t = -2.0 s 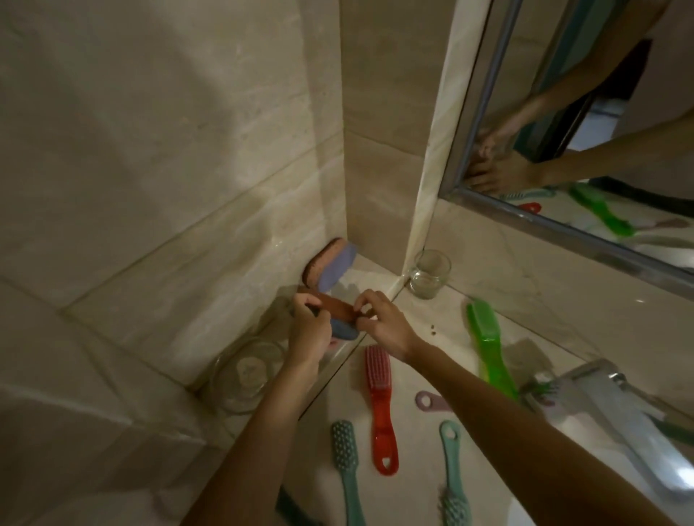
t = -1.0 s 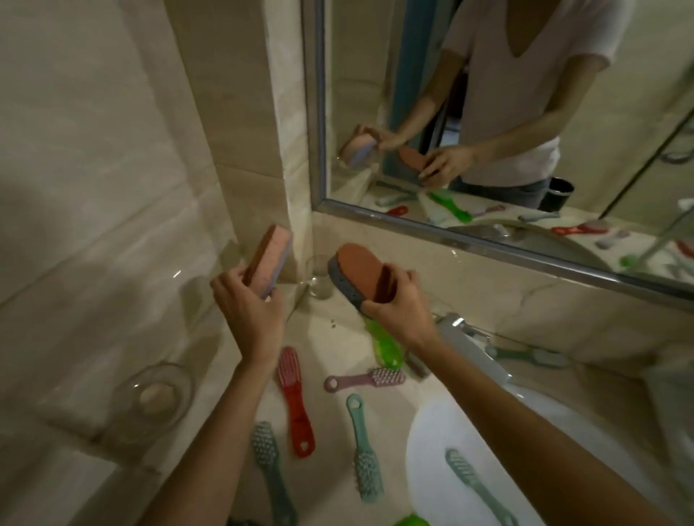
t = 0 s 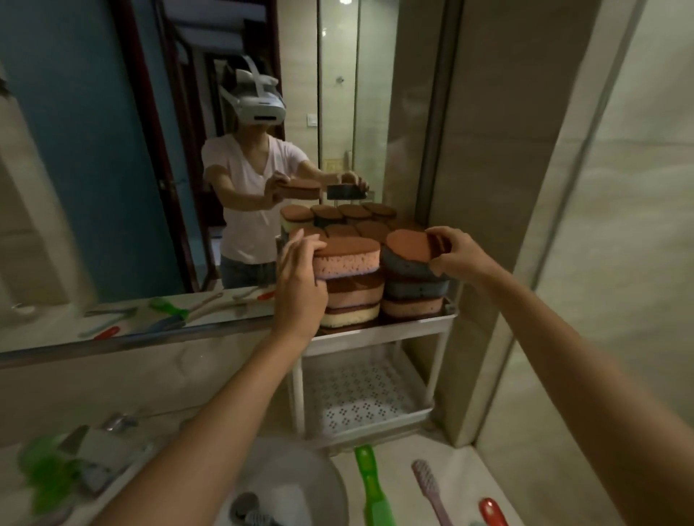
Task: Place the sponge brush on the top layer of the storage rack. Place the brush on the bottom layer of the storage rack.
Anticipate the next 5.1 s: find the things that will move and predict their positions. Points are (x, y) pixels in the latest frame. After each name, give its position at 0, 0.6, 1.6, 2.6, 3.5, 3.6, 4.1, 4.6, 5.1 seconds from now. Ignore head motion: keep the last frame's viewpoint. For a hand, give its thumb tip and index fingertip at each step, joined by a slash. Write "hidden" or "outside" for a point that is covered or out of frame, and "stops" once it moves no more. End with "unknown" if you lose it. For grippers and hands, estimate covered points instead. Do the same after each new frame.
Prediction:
blue sponge with brown top: (414, 253) (414, 261) (410, 260) (414, 258) (408, 262) (407, 261) (409, 260) (414, 268) hidden
left hand: (310, 275)/(317, 242) (319, 282)/(330, 252) (349, 279)/(332, 248) (341, 280)/(313, 261) (288, 241)/(287, 246) (292, 239)/(300, 244) (299, 242)/(291, 248) (293, 318)/(302, 326) outside
right hand: (431, 268)/(424, 234) (434, 265)/(412, 240) (424, 270)/(416, 243) (431, 264)/(432, 241) (409, 234)/(413, 222) (405, 234)/(404, 234) (401, 233)/(406, 236) (351, 343)/(340, 331) outside

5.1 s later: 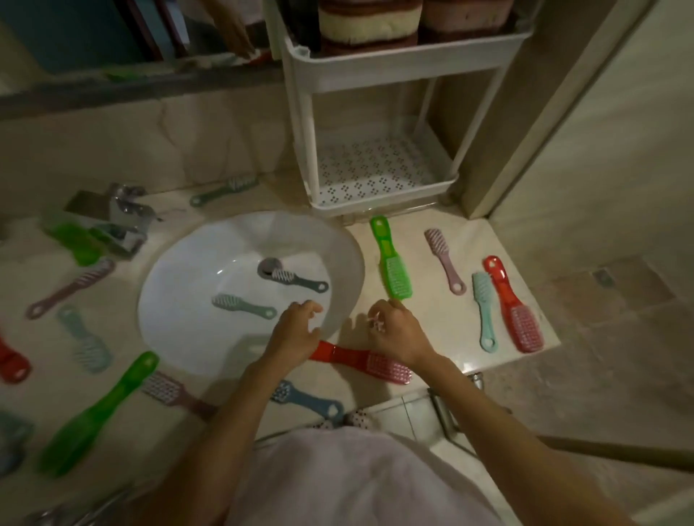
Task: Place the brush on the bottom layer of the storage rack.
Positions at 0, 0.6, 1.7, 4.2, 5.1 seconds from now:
red scrub brush: (361, 360) (358, 352) (342, 227) (319, 166) (320, 164)
green scrub brush: (390, 258) (390, 258) (385, 260) (374, 166) (340, 161)
left hand: (315, 326)/(319, 308) (330, 345)/(332, 347) (353, 263)/(340, 265) (333, 176)/(323, 179) (339, 176)/(337, 181)
right hand: (371, 328)/(372, 315) (404, 316)/(410, 309) (409, 259)/(411, 244) (384, 165)/(381, 158) (359, 173)/(356, 167)

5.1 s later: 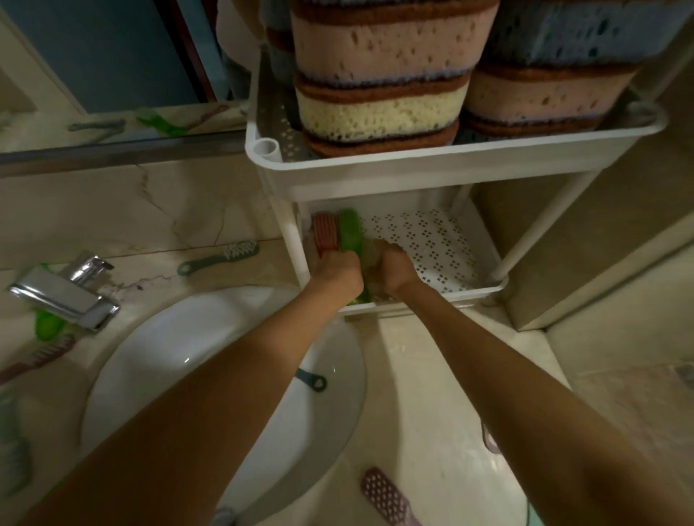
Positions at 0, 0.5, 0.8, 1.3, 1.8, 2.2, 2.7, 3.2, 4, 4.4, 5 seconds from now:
red scrub brush: (580, 486) (580, 486) (569, 452) (566, 437) (421, 442) (169, 448) outside outside (266, 354) (335, 279) (332, 263)
green scrub brush: outside outside outside outside outside outside outside (23, 523) (368, 336) (419, 273) (379, 243)
left hand: (345, 268)/(344, 271) (407, 338)/(412, 337) (418, 429)/(427, 421) (421, 424)/(427, 410) (386, 427)/(382, 449) (159, 489)/(164, 499) outside outside (245, 395)/(257, 399) (330, 293)/(339, 300) (338, 273)/(342, 278)
right hand: (375, 260)/(373, 249) (497, 387)/(511, 357) (567, 471)/(593, 466) (568, 459)/(580, 446) (428, 435)/(404, 399) (266, 460)/(257, 436) outside outside (361, 395)/(383, 381) (411, 290)/(430, 299) (389, 248)/(389, 257)

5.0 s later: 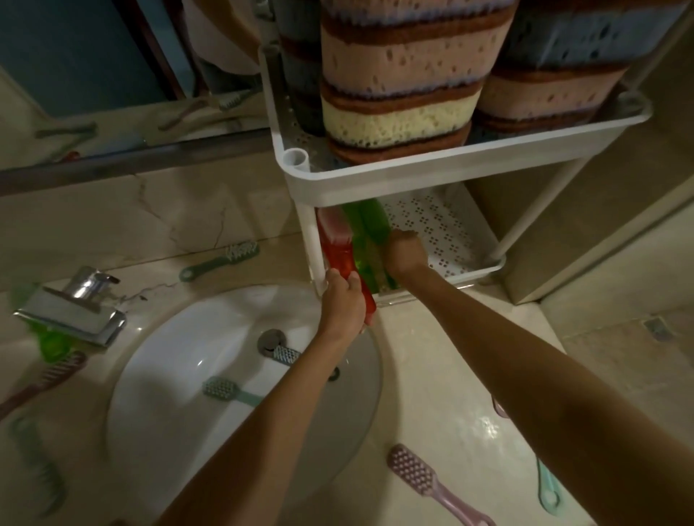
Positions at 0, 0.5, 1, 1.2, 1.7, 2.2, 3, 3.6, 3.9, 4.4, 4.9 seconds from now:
red scrub brush: (344, 258) (349, 260) (349, 264) (361, 259) (389, 245) (346, 232) (334, 248) stops
green scrub brush: (49, 336) (49, 336) (49, 336) (49, 336) (49, 336) (49, 336) (49, 336) (49, 336) (49, 336) (49, 336) (22, 317)
left hand: (349, 267)/(352, 271) (355, 273)/(358, 276) (355, 274)/(363, 276) (367, 261)/(381, 277) (347, 246)/(381, 266) (352, 278)/(363, 260) (338, 325)/(343, 283) (201, 373)/(212, 353) outside/(33, 514) outside outside
right hand: (390, 238)/(391, 246) (391, 254)/(390, 253) (393, 244)/(391, 246) (365, 264)/(362, 221) (412, 243)/(408, 238) (347, 246)/(357, 236) (347, 267)/(349, 270) (278, 351)/(268, 343) (97, 501)/(92, 495) outside (33, 341)/(39, 310)

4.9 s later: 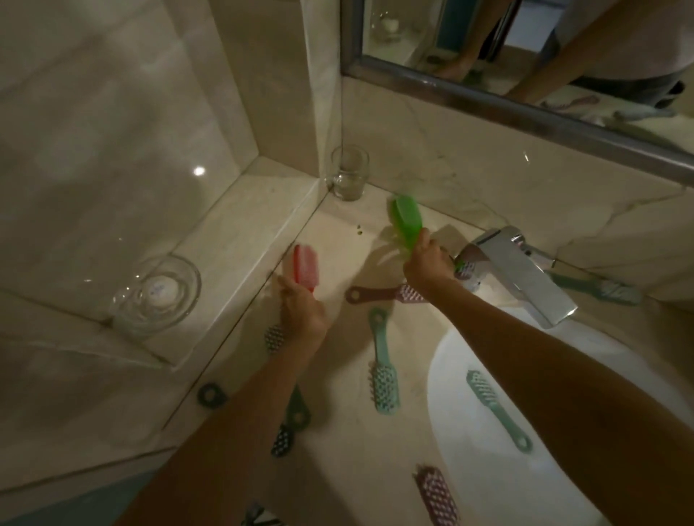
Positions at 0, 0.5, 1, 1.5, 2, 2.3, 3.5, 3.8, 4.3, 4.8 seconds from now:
red scrub brush: (305, 277) (331, 242) (595, 356) outside outside outside outside outside outside outside
green scrub brush: (409, 228) (415, 230) (585, 440) outside outside outside outside outside outside outside
left hand: (313, 300)/(275, 269) (340, 266)/(344, 264) (587, 391)/(572, 386) outside outside outside outside outside outside outside
right hand: (416, 257)/(427, 232) (422, 260)/(428, 240) (651, 479)/(641, 474) outside outside outside outside outside outside outside

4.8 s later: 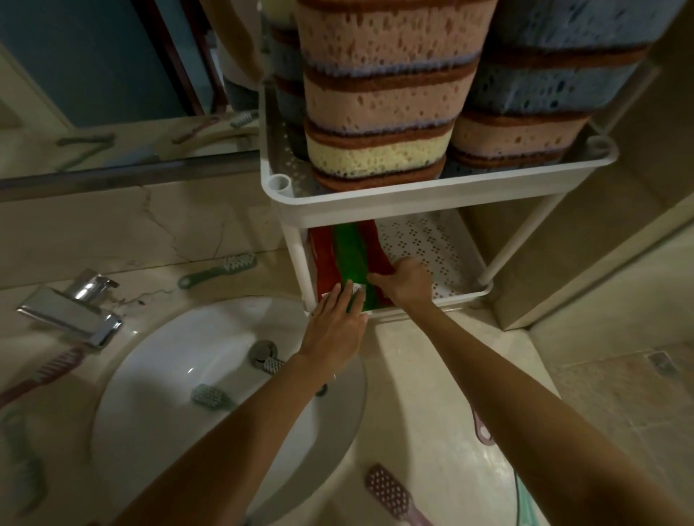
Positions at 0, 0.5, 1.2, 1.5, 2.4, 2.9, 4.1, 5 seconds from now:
small mauve brush: (397, 499) (397, 499) (397, 499) (394, 495) (399, 447) (402, 431) (366, 264) (413, 248)
small mint green brush: (525, 501) (525, 501) (525, 501) (525, 501) (525, 501) (530, 465) (393, 250) (393, 249)
left hand: (363, 314)/(361, 289) (365, 312)/(351, 279) (361, 319)/(361, 311) (335, 441)/(337, 456) (396, 412)/(386, 409) (441, 422)/(417, 389) (369, 262)/(363, 247) (386, 257)/(377, 230)
right hand: (368, 274)/(383, 282) (377, 272)/(390, 276) (400, 353)/(406, 342) (390, 516)/(407, 493) (486, 454)/(483, 458) (527, 489)/(537, 490) (391, 244)/(400, 245) (422, 247)/(416, 254)

